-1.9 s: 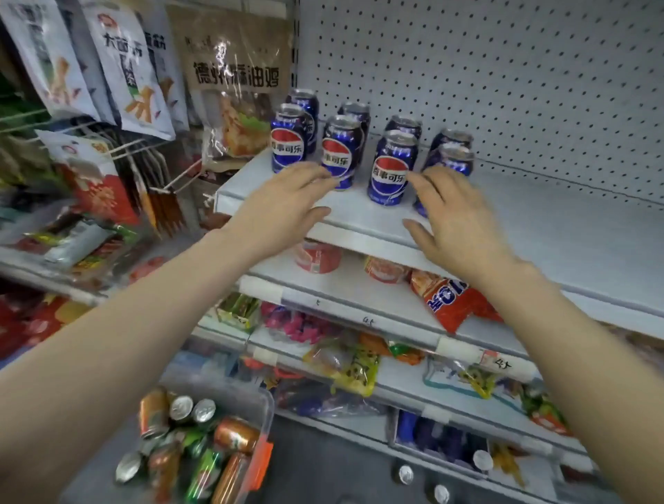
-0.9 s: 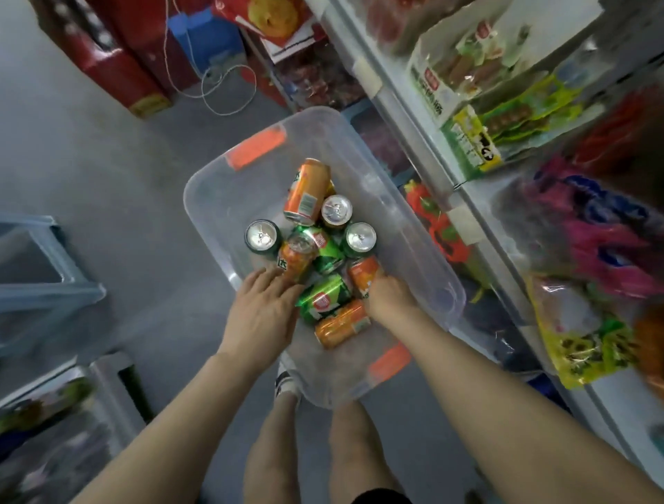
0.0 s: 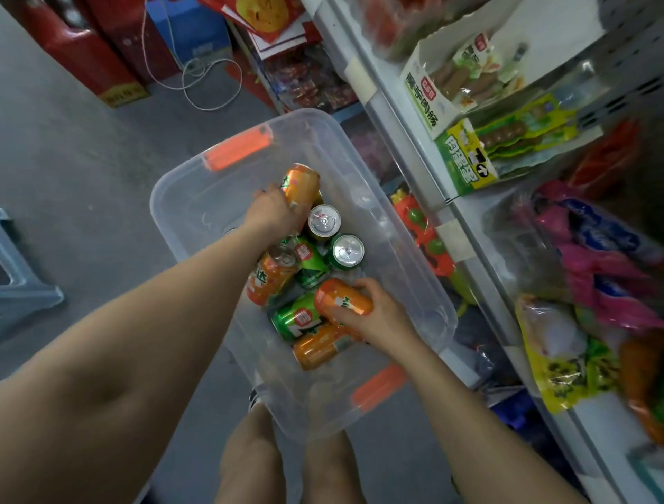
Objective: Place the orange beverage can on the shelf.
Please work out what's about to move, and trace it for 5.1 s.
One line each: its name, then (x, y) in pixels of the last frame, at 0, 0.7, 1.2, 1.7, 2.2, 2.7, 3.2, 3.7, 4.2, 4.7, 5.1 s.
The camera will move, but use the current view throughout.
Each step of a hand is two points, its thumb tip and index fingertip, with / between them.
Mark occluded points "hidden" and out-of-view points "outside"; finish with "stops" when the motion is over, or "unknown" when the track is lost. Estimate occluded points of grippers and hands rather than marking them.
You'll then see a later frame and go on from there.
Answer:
orange Mirinda can: (343, 299) (464, 408) hidden hidden hidden hidden hidden hidden hidden hidden hidden
orange Mirinda can: (299, 191) (352, 270) outside hidden hidden hidden hidden hidden hidden hidden hidden
left hand: (303, 204)/(275, 195) (396, 336)/(354, 247) unknown
right hand: (326, 307)/(347, 287) (452, 474)/(495, 389) unknown

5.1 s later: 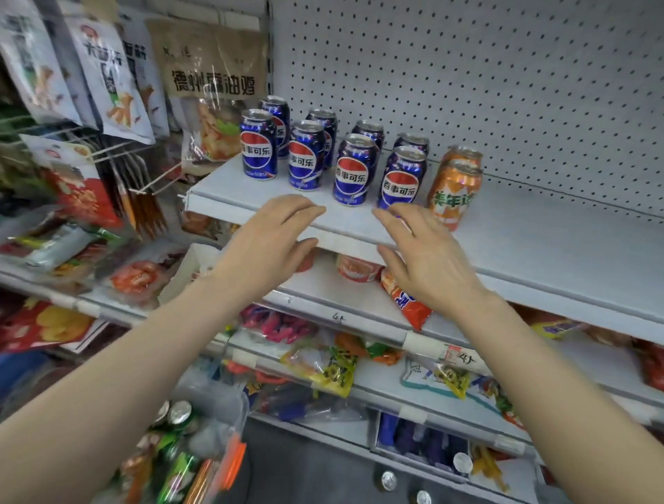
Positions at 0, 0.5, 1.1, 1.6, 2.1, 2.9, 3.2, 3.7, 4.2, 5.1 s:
orange Mirinda can: (136, 471) (136, 471) (121, 474) (157, 447) (199, 418) (184, 419) (184, 405) (196, 362) (314, 284) (525, 204)
orange Mirinda can: (201, 482) (201, 482) (201, 482) (201, 482) (189, 474) (167, 459) (133, 435) (124, 358) (218, 273) (448, 187)
left hand: (311, 240)/(315, 208) (122, 402)/(124, 380) (97, 502)/(91, 491) outside/(100, 489) (211, 476)/(207, 452) (167, 451)/(145, 476) (144, 434)/(139, 438) (137, 351)/(143, 345) (247, 281)/(243, 246) (462, 194)/(437, 163)
right hand: (384, 246)/(384, 212) (212, 400)/(210, 371) (133, 473)/(129, 437) (161, 459)/(162, 424) (204, 434)/(200, 400) (183, 427)/(181, 397) (186, 399)/(190, 376) (184, 340)/(208, 328) (314, 255)/(336, 232) (511, 196)/(521, 177)

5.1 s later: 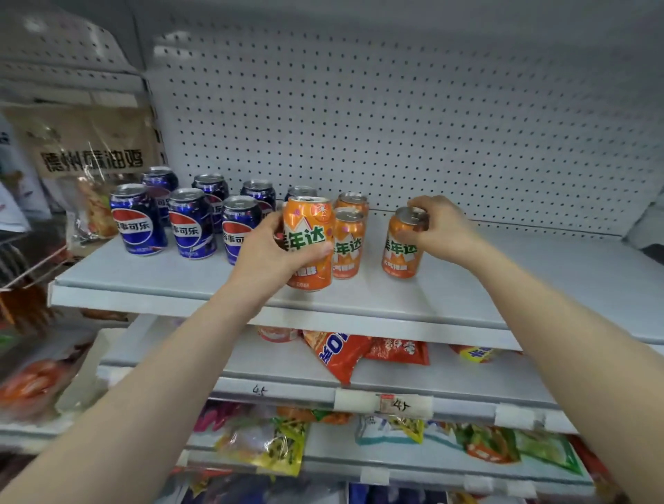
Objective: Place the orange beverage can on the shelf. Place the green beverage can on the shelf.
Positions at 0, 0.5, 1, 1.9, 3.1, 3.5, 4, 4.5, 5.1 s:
orange Mirinda can: (405, 242) (398, 231) (395, 213) stops
orange Mirinda can: (308, 243) (319, 247) (346, 267) (400, 250) stops
left hand: (331, 246)/(306, 217) (343, 251)/(319, 223) (369, 272)/(345, 239) (339, 256)/(347, 214) (252, 303)/(252, 262) (62, 467)/(65, 427) outside outside outside
right hand: (394, 235)/(403, 215) (394, 217)/(395, 193) (404, 203)/(398, 184) (394, 239)/(395, 202) (323, 287)/(324, 251) (169, 455)/(173, 413) outside outside outside

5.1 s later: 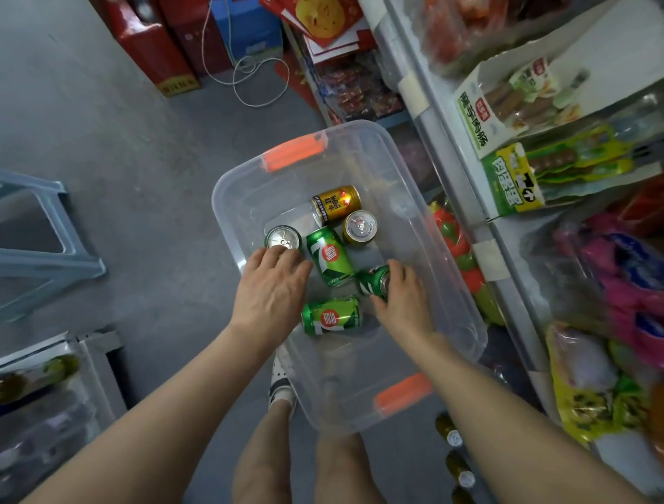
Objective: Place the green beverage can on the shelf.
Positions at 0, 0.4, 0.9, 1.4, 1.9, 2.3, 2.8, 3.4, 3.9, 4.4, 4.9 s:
green 7UP can: (375, 282) (379, 304) (405, 306) (522, 352) hidden hidden hidden hidden hidden hidden hidden
green 7UP can: (330, 257) (325, 252) (337, 253) (356, 257) outside hidden hidden hidden hidden hidden hidden
left hand: (298, 292)/(303, 266) (348, 267)/(316, 271) (361, 278)/(334, 266) (389, 330)/(371, 255) unknown
right hand: (372, 300)/(390, 266) (370, 324)/(390, 285) (393, 328)/(416, 285) (563, 326)/(501, 293) unknown

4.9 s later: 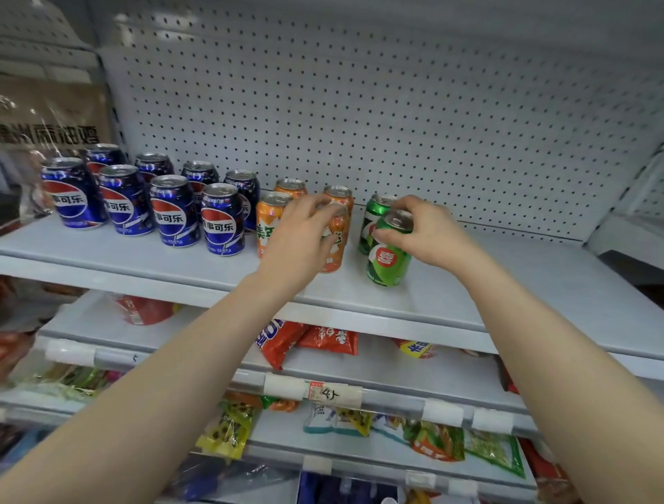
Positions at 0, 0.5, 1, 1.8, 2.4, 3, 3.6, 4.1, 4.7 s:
green 7UP can: (390, 250) (376, 248) stops
green 7UP can: outside outside outside outside outside outside outside outside (27, 468)
left hand: (328, 237)/(334, 208) (322, 237)/(335, 205) (307, 241)/(313, 207) outside outside outside outside outside outside
right hand: (376, 231)/(391, 208) (365, 231)/(377, 208) (362, 229)/(367, 195) (40, 460)/(43, 425) outside outside outside outside (26, 437)/(65, 413)

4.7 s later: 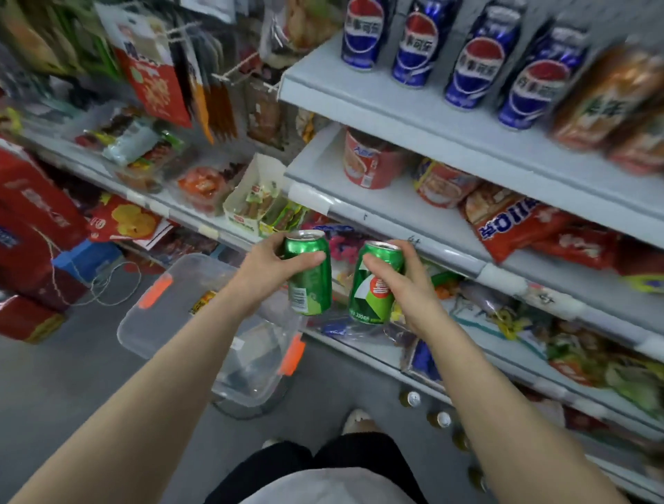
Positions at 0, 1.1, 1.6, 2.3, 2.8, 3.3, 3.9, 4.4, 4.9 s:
green 7UP can: (377, 283) outside outside outside stops
green 7UP can: (308, 272) outside outside outside outside outside outside outside outside
left hand: (325, 257)/(310, 243) outside outside outside outside outside outside outside outside
right hand: (364, 258)/(377, 248) outside outside outside outside outside outside outside outside

